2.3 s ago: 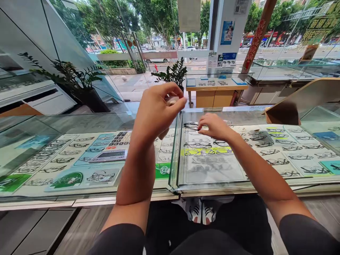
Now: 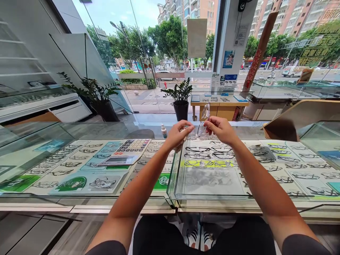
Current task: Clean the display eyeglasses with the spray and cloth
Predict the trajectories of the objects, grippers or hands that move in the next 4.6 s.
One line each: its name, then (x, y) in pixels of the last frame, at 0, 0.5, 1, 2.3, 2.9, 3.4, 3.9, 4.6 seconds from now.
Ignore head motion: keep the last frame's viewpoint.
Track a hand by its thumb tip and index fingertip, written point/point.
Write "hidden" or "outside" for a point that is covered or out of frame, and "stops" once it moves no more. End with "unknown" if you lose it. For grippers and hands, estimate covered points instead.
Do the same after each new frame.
clear-framed eyeglasses: (204, 120) (205, 107) (201, 106) (194, 105) (197, 107) (198, 103) (212, 99) (213, 101)
beige cleaning cloth: (176, 134) hidden (183, 96) (183, 90) hidden hidden (174, 145) (170, 149)
right hand: (204, 121)/(206, 128) (205, 111)/(208, 120) (203, 110)/(205, 118) (217, 111)/(213, 95) (197, 120)/(195, 108) (194, 115)/(195, 107) (208, 108)/(206, 103) (210, 111)/(209, 106)

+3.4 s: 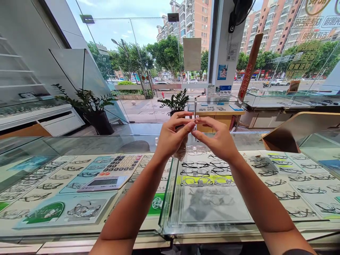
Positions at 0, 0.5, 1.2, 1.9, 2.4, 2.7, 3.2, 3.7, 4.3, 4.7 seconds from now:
clear-framed eyeglasses: (195, 120) (210, 115) (211, 118) (208, 120) (209, 119) (211, 119) (201, 126) (201, 127) (207, 118) (207, 118)
beige cleaning cloth: (181, 149) (168, 172) (162, 178) stops
small white spray bottle: (157, 142) (157, 142) (157, 142) (163, 142) (170, 136) (174, 129) (174, 128) (176, 127) (189, 133) (189, 132)
left hand: (196, 123)/(196, 124) (182, 144)/(177, 151) (167, 145)/(156, 140) (168, 136)/(168, 142) (165, 122)/(174, 137) (166, 105)/(179, 134) (185, 116)/(185, 131) (189, 118)/(188, 132) (202, 128)/(193, 138) (200, 127)/(190, 138)
right hand: (191, 133)/(192, 123) (206, 125)/(204, 120) (208, 128)/(207, 122) (205, 130)/(203, 125) (205, 128)/(202, 124) (209, 125)/(206, 126) (202, 129)/(198, 134) (200, 129)/(196, 133) (207, 119)/(204, 123) (207, 119)/(203, 124)

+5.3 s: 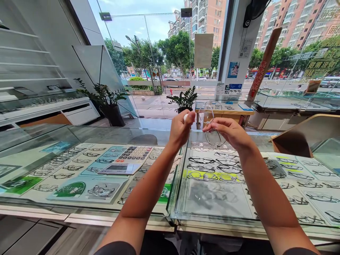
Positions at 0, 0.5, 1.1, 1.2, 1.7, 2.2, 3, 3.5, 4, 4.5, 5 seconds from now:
clear-framed eyeglasses: (212, 125) (214, 120) (214, 122) (213, 121) (216, 120) (215, 120) (221, 119) (219, 116) (217, 117) (215, 118) (208, 117)
beige cleaning cloth: (177, 162) (177, 162) (177, 162) (177, 162) (170, 167) (170, 165) (228, 128) (214, 126) (212, 138) (211, 138) (206, 131)
small white spray bottle: (186, 118) (172, 132) (172, 140) stops
left hand: (194, 111)/(191, 124) (175, 135)/(174, 131) (176, 144)/(173, 138) (175, 140)/(170, 133) (179, 159)/(179, 156) (179, 154)/(178, 154) (206, 111)/(201, 118) (207, 116)/(205, 124) (216, 129)/(211, 125) (214, 128)/(210, 127) (206, 119)/(203, 120)
right hand: (211, 124)/(207, 130) (214, 120)/(210, 126) (214, 121)/(210, 126) (215, 121)/(211, 126) (218, 119)/(216, 123) (216, 120)/(213, 124) (224, 114)/(219, 118) (219, 113)/(214, 117) (218, 115)/(212, 119) (216, 116)/(211, 119) (213, 125)/(214, 126)

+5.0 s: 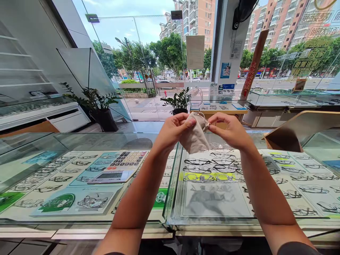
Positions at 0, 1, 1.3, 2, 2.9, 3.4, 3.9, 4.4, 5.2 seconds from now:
clear-framed eyeglasses: (201, 119) (204, 120) (203, 119) (208, 120) (207, 117) (212, 115) (206, 116) (203, 119) (200, 129)
beige cleaning cloth: (194, 135) (198, 131) (197, 131) (205, 135) (209, 136) (211, 135) (204, 133) (197, 129) (194, 127)
left hand: (198, 121)/(196, 122) (198, 118)/(192, 120) (201, 122)/(194, 122) (208, 127)/(202, 127) (209, 123)/(208, 120) (205, 126)/(209, 128) (203, 121)/(204, 123) (192, 117)/(193, 128) (196, 120)/(197, 121)
right hand: (207, 127)/(207, 127) (210, 118)/(209, 120) (212, 115)/(209, 115) (210, 117)/(208, 118) (208, 119)/(207, 118) (211, 119)/(210, 119) (204, 119)/(202, 118) (209, 124)/(209, 127) (201, 126)/(203, 128)

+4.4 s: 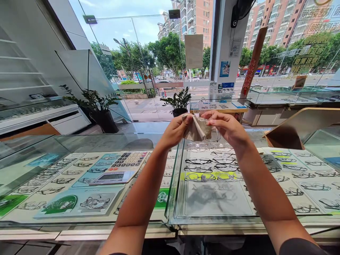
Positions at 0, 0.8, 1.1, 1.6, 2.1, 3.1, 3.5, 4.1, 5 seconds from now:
clear-framed eyeglasses: (204, 118) (201, 128) (201, 129) (203, 129) (205, 134) (202, 127) (199, 133) (212, 121) (202, 110)
beige cleaning cloth: (198, 128) (195, 126) (197, 127) (196, 127) (197, 129) (196, 125) (190, 126) (172, 125) (168, 120)
left hand: (193, 116)/(193, 127) (196, 119)/(198, 120) (199, 118)/(197, 119) (200, 126)/(200, 121) (192, 113)/(191, 124) (200, 118)/(197, 110) (187, 108)/(190, 118) (176, 104)/(170, 124) (195, 120)/(176, 103)
right hand: (209, 122)/(210, 126) (202, 125)/(203, 127) (200, 129)/(199, 129) (204, 127)/(204, 129) (200, 132)/(201, 134) (202, 123)/(202, 125) (191, 135)/(189, 132) (212, 117)/(215, 121) (217, 122)/(224, 98)

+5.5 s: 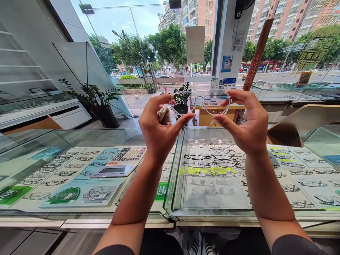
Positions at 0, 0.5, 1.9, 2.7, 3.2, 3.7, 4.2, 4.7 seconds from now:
clear-framed eyeglasses: (200, 103) (201, 102) (200, 106) (199, 106) (197, 106) (198, 105) (196, 105) (194, 107)
left hand: (191, 116)/(175, 99) (191, 112)/(178, 97) (192, 117)/(181, 103) (193, 116)/(181, 101) stops
right hand: (215, 116)/(224, 94) (217, 116)/(224, 93) (216, 116)/(220, 98) (215, 118)/(216, 102) (215, 118)/(216, 100) (214, 116)/(216, 97) (213, 116)/(214, 100) (212, 117)/(213, 102)

